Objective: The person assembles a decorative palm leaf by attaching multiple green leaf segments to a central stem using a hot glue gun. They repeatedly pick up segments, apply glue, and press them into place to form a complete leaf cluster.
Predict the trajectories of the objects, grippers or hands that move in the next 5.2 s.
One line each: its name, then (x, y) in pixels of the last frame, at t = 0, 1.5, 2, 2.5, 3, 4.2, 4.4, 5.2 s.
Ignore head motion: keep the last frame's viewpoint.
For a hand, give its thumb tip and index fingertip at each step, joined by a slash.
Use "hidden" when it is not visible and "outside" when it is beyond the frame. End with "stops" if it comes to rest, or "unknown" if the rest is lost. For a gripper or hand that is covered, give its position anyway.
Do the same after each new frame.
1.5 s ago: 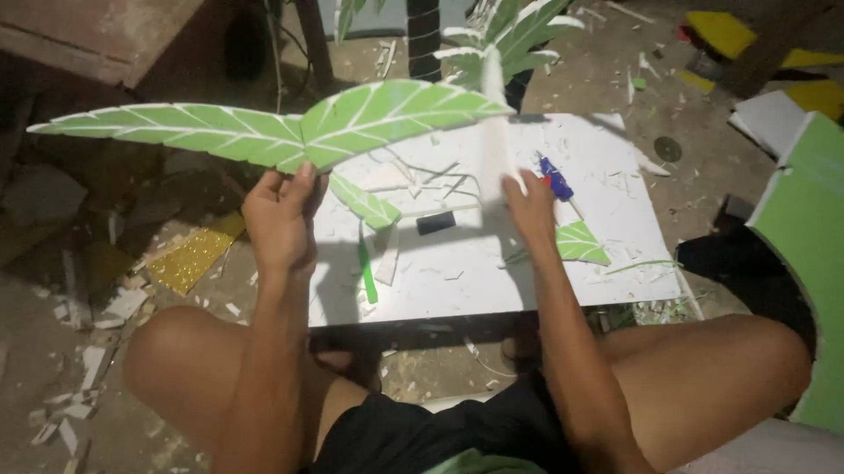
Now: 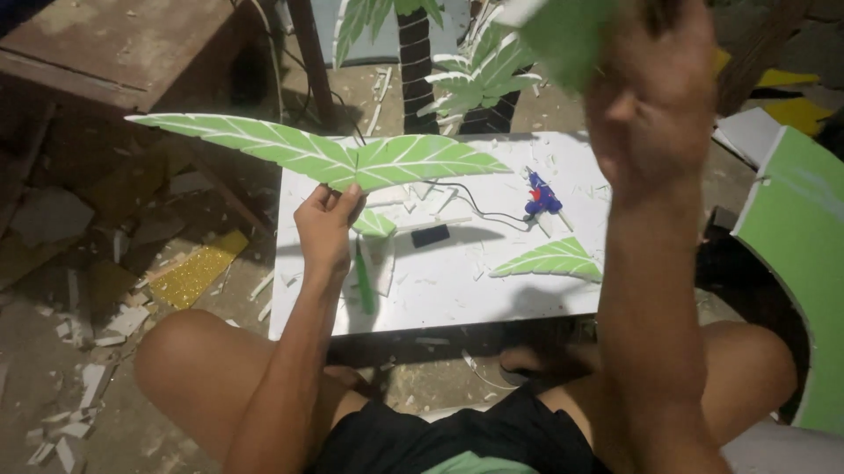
joined pair of green foam leaves: (356, 162) (305, 154) (299, 151) (296, 151) stops
straight green foam leaf: (564, 33) (314, 86) (313, 93) (316, 100) (312, 96) stops
left hand: (353, 191)/(356, 185) (346, 195)/(344, 177) (347, 198)/(348, 179) (347, 191)/(343, 176) stops
right hand: (620, 11)/outside (362, 142)/(357, 116) (357, 142)/(351, 121) (359, 151)/(357, 139) (352, 146)/(350, 125) stops

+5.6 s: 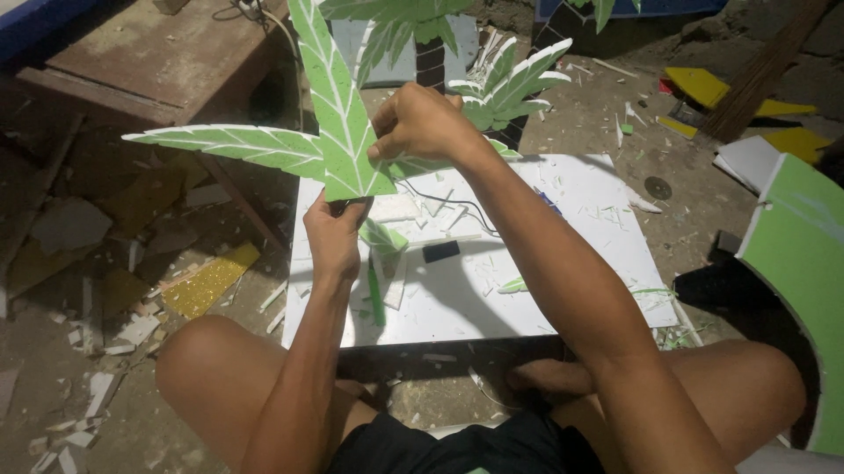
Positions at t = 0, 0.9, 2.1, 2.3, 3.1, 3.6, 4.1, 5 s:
joined pair of green foam leaves: (318, 157) (316, 157) (416, 184) (418, 201) (408, 201) (412, 189) (445, 162) (576, 149)
straight green foam leaf: (338, 109) (337, 109) (514, 280) stops
left hand: (366, 203)/(362, 183) (365, 200)/(362, 182) (419, 213)/(401, 198) (420, 226)/(398, 213) (406, 208)/(386, 203) (412, 199)/(405, 217) (394, 220)/(387, 207) (348, 219)/(349, 212)
right hand: (370, 156)/(371, 141) (370, 155)/(372, 141) (455, 218)/(455, 206) (448, 203)/(448, 204) (433, 207)/(438, 208) (437, 205)/(443, 205) (473, 180)/(470, 182) (600, 161)/(572, 152)

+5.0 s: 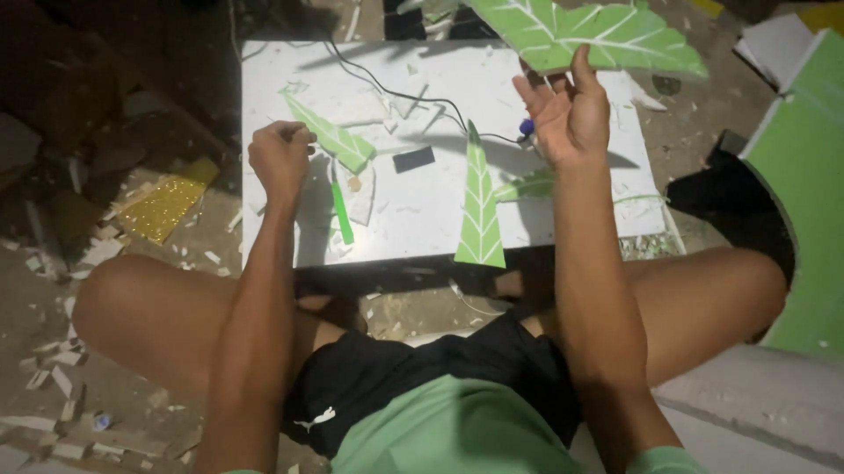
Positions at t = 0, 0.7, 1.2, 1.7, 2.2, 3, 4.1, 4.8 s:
joined pair of green foam leaves: (561, 39) (556, 33) (429, 72) (373, 102) (411, 71) (350, 82) (296, 94) (352, 112)
curved green foam leaf: (530, 186) (530, 186) (530, 186) (530, 186) (530, 186) (530, 186) (546, 182) outside
left hand: (304, 139)/(305, 130) (325, 136)/(304, 142) (388, 150)/(365, 108) (354, 115)/(344, 128) (416, 157)/(401, 137) (341, 139)/(332, 125) (286, 111)/(286, 108) (343, 129)/(347, 118)
right hand: (587, 53)/(557, 45) (564, 65)/(565, 54) (444, 100)/(463, 79) (383, 129)/(397, 114) (431, 84)/(435, 91) (378, 85)/(385, 86) (581, 205)/(573, 176) outside

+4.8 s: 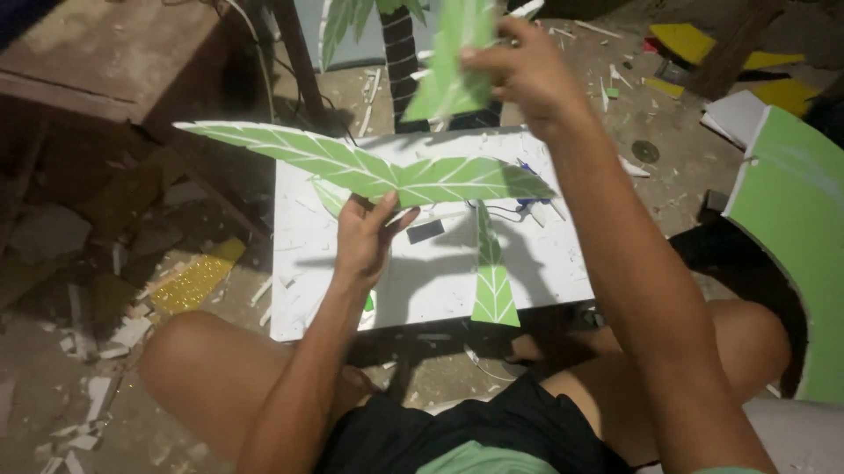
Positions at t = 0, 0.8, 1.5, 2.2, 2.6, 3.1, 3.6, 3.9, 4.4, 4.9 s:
joined pair of green foam leaves: (396, 183) (385, 180) (386, 181) (381, 178) (367, 175) (366, 173) (371, 173) (368, 172) (339, 167) (344, 166)
curved green foam leaf: (458, 55) (355, 88) (338, 94) (325, 96) (312, 99) (326, 93) (317, 96) (310, 95) (285, 104) (281, 99)
left hand: (389, 198)/(389, 188) (380, 196)/(362, 171) (377, 194)/(370, 176) (374, 192)/(369, 177) (360, 190)/(353, 174) (356, 189)/(352, 177) (362, 188)/(361, 182) (361, 188)/(360, 177) (340, 180)/(327, 172) (340, 180)/(328, 173)
right hand: (467, 59)/(478, 32) (377, 108)/(366, 88) (371, 120)/(349, 94) (364, 123)/(345, 106) (389, 105)/(384, 75) (378, 120)/(359, 104) (371, 115)/(353, 93) (367, 114)/(349, 98) (384, 167)/(343, 154) outside

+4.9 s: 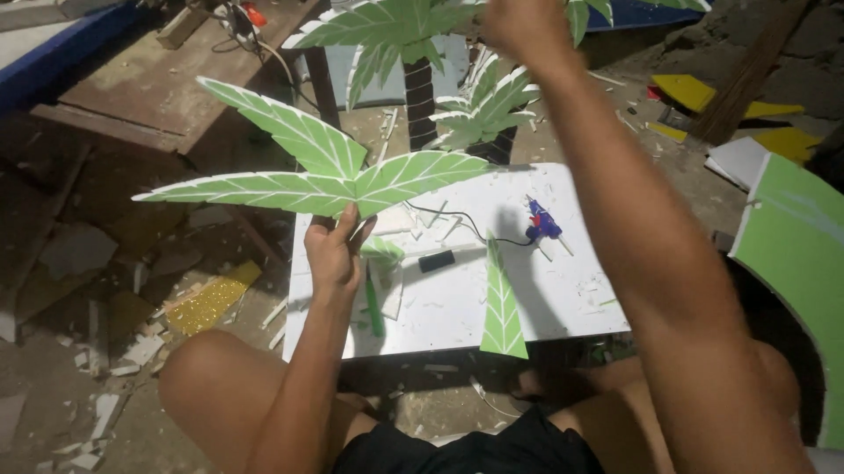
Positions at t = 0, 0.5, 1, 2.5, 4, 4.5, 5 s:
curved green foam leaf: (298, 132) (301, 134) (296, 136) (296, 136) (310, 132) (302, 128) (315, 121)
left hand: (351, 207)/(339, 200) (348, 208)/(336, 201) (351, 212)/(347, 202) (357, 211)/(358, 204) (354, 214)/(355, 210) (352, 212)/(345, 205) (354, 209)/(345, 199)
right hand: (469, 45)/(436, 12) (438, 55)/(417, 12) (384, 115)/(371, 80) (365, 155)/(334, 128) (369, 153)/(347, 132) (367, 146)/(346, 125) (376, 143)/(358, 122)

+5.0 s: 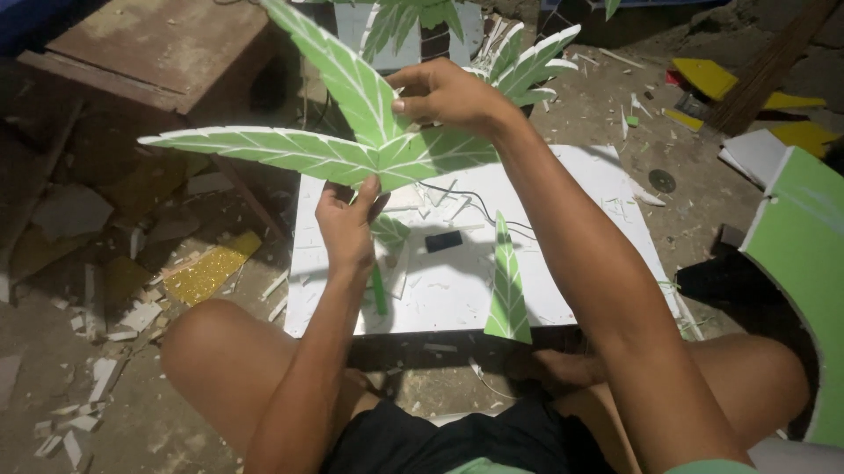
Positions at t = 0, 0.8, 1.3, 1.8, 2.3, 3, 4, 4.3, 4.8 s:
joined pair of green foam leaves: (378, 165) (391, 206) (425, 221) (415, 201) (407, 191) stops
curved green foam leaf: (346, 75) (491, 184) (482, 220) stops
blue hot glue gun: (560, 198) (560, 198) (567, 201) (641, 162) (514, 154) (494, 154) (503, 161) (504, 161) (500, 167)
left hand: (371, 180)/(361, 170) (378, 218)/(369, 196) (418, 236)/(410, 215) (408, 211)/(398, 192) (400, 202)/(392, 184) (411, 206)/(403, 191) (407, 203)/(399, 189) stops
right hand: (398, 111)/(380, 88) (485, 207)/(476, 197) (557, 200)/(557, 221) (622, 183)/(642, 172) (502, 165)/(500, 173) (476, 165)/(482, 175) (483, 161)/(485, 176) (483, 164)/(489, 174) (483, 169)/(487, 180)

